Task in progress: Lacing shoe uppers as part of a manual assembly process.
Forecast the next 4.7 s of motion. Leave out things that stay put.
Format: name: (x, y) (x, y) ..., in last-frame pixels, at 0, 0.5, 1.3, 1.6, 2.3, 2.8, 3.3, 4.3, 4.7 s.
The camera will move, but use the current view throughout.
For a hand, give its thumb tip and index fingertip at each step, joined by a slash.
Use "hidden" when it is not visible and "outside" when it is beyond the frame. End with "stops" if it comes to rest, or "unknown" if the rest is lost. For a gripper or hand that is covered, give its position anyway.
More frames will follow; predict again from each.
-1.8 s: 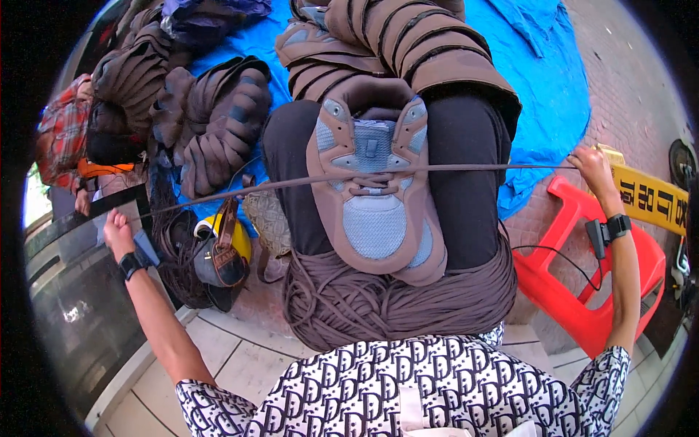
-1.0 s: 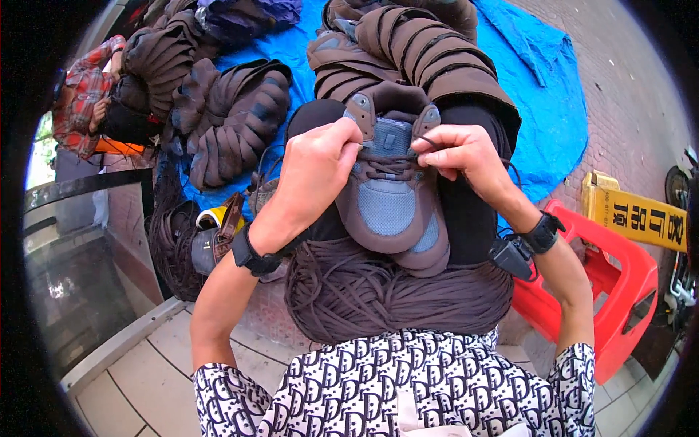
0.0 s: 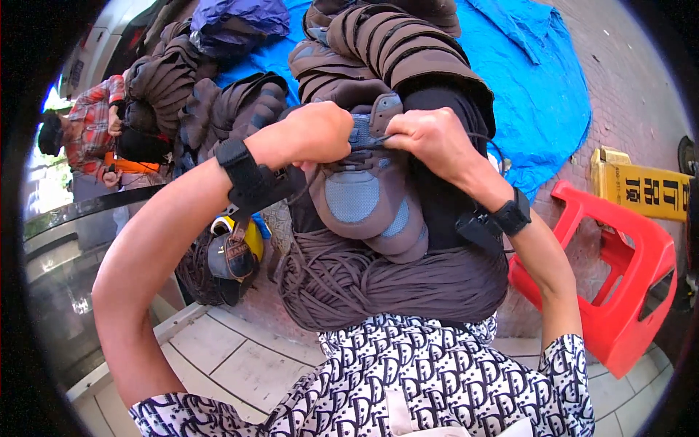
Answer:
brown and blue shoe upper: (354, 166) (356, 168) (368, 172) (370, 170) (374, 177) (367, 162) (364, 166) (360, 170) (358, 169)
brown shoelace: (356, 157) (365, 161) (374, 162) (377, 160) (379, 166) (366, 140) (363, 148) (354, 159) (350, 163)
left hand: (339, 144)/(324, 148) (355, 145)/(355, 138) (376, 137)/(378, 131) (377, 140)/(381, 134) (351, 156)/(363, 160) (161, 145)/(166, 121) (157, 133)/(162, 122) (326, 150)/(326, 142) (323, 138)/(326, 129)
right hand: (386, 144)/(393, 137) (386, 142)/(396, 139) (397, 145)/(404, 144) (403, 147)/(408, 147) (373, 151)/(360, 127) (533, 82)/(526, 90) (605, 104)/(598, 98) (374, 165)/(376, 154) (371, 167)/(373, 159)

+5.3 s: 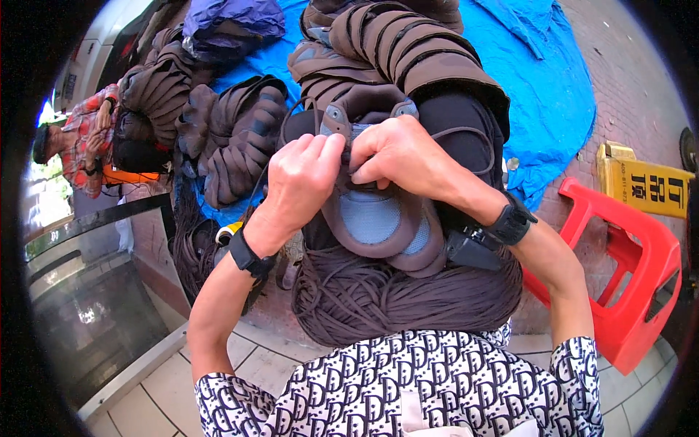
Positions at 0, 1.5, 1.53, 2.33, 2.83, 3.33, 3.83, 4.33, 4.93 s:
brown and blue shoe upper: (368, 190) (367, 172) (368, 172) (372, 176) (367, 174) (369, 168) (365, 171) (378, 173) (376, 172)
brown shoelace: (352, 178) (369, 167) (370, 167) (373, 169) (372, 161) (371, 156) (365, 161) (378, 161) (375, 160)
left hand: (332, 153)/(339, 143) (373, 121)/(369, 122) (373, 122)/(369, 123) (381, 134)/(384, 140) (361, 129)/(360, 124) (358, 110)/(361, 105) (356, 133)/(355, 131) (372, 104)/(371, 99) (367, 134)/(365, 121)
right hand: (361, 180)/(360, 170) (410, 135)/(412, 137) (411, 136)/(412, 137) (406, 140)/(409, 133) (385, 127)/(393, 122) (389, 131)/(392, 123) (379, 135)/(383, 126) (386, 107)/(385, 103) (390, 123)/(391, 123)

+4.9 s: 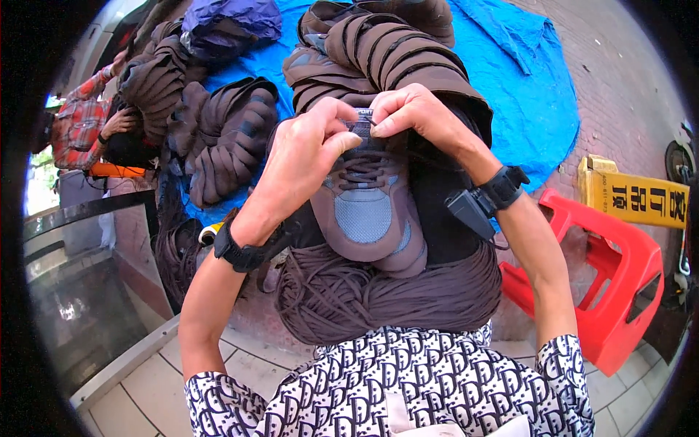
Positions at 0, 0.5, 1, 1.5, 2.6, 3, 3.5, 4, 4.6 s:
left hand: (355, 140)/(354, 127) (336, 134)/(341, 128) (344, 132)/(346, 128) (350, 132)/(353, 128) (351, 117)/(360, 85) (352, 133)/(373, 107) (356, 135)/(375, 111) (357, 138)/(364, 117) (360, 130)/(370, 112)
right hand: (378, 130)/(378, 130) (374, 124)/(377, 126) (376, 123)/(385, 125) (372, 123)/(376, 124) (379, 124)/(385, 123) (386, 135)/(391, 127) (379, 137)/(380, 137) (406, 117)/(408, 116) (392, 139)/(395, 140)

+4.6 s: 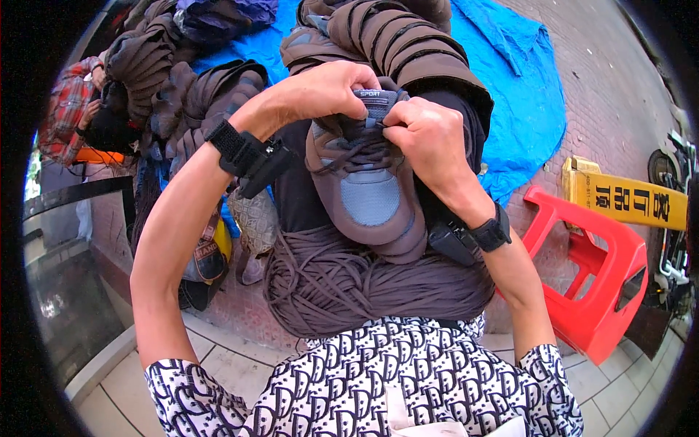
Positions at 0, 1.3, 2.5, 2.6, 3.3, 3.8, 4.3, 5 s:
right hand: (392, 126)/(395, 127) (382, 140)/(381, 131) (383, 138)/(381, 133) (383, 138)/(381, 133) (381, 140)/(381, 134) (382, 135)/(384, 130) (385, 139)/(390, 134) (387, 145)/(394, 139)

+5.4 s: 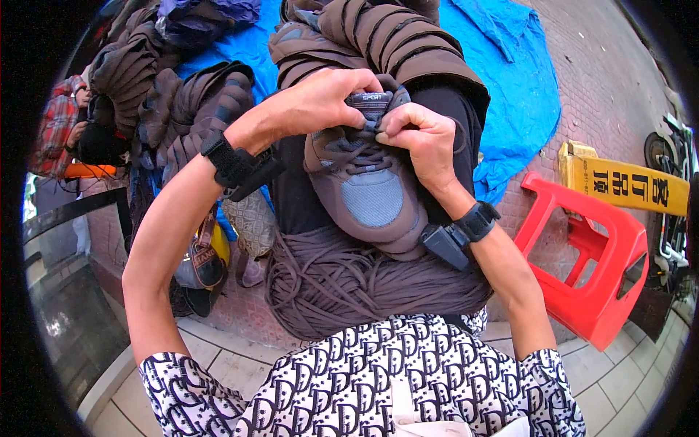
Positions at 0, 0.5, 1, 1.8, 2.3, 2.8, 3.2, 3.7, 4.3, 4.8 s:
brown shoelace: (366, 154) (365, 155) (367, 154) (367, 154) (366, 154) (368, 152) (363, 147) (362, 146) (373, 147) (361, 140)
left hand: (357, 120)/(373, 92) (356, 121)/(374, 93) (358, 123)/(378, 93) (356, 118)/(376, 92) (353, 117)/(376, 93) (353, 111)/(377, 96) (360, 91)/(380, 88) (356, 82)/(365, 73) (349, 112)/(355, 101) (302, 95)/(312, 82)
right hand: (382, 135)/(386, 131) (378, 136)/(382, 127) (383, 135)/(384, 124) (381, 127)/(381, 109) (375, 123)/(375, 108) (378, 117)/(373, 105) (376, 116)/(379, 102) (371, 112)/(368, 78) (375, 113)/(369, 67) (378, 108)/(367, 66)

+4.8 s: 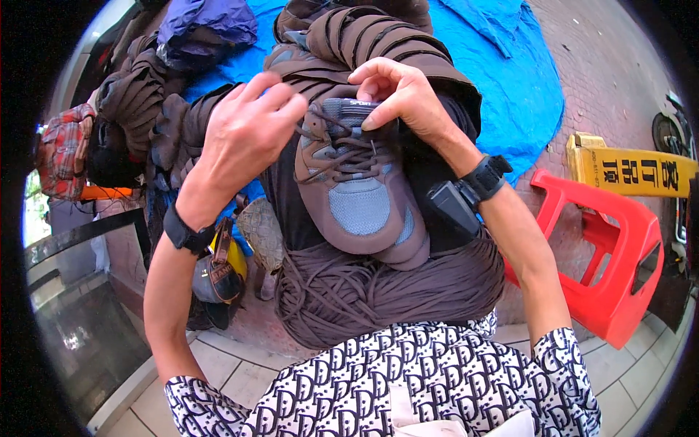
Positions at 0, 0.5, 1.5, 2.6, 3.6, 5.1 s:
brown shoelace: (352, 157) (352, 161) (352, 163) (369, 161) (365, 161) (355, 163)
left hand: (292, 119)/(299, 107) (315, 102)/(325, 103) (330, 107)/(338, 98) (360, 130)/(358, 126) (350, 126)/(354, 104) (331, 142)/(334, 116)
right hand: (367, 124)/(352, 84) (387, 139)/(376, 123) (377, 136)/(373, 125) (385, 118)/(377, 100) (380, 127)/(374, 115) (378, 127)/(367, 109)

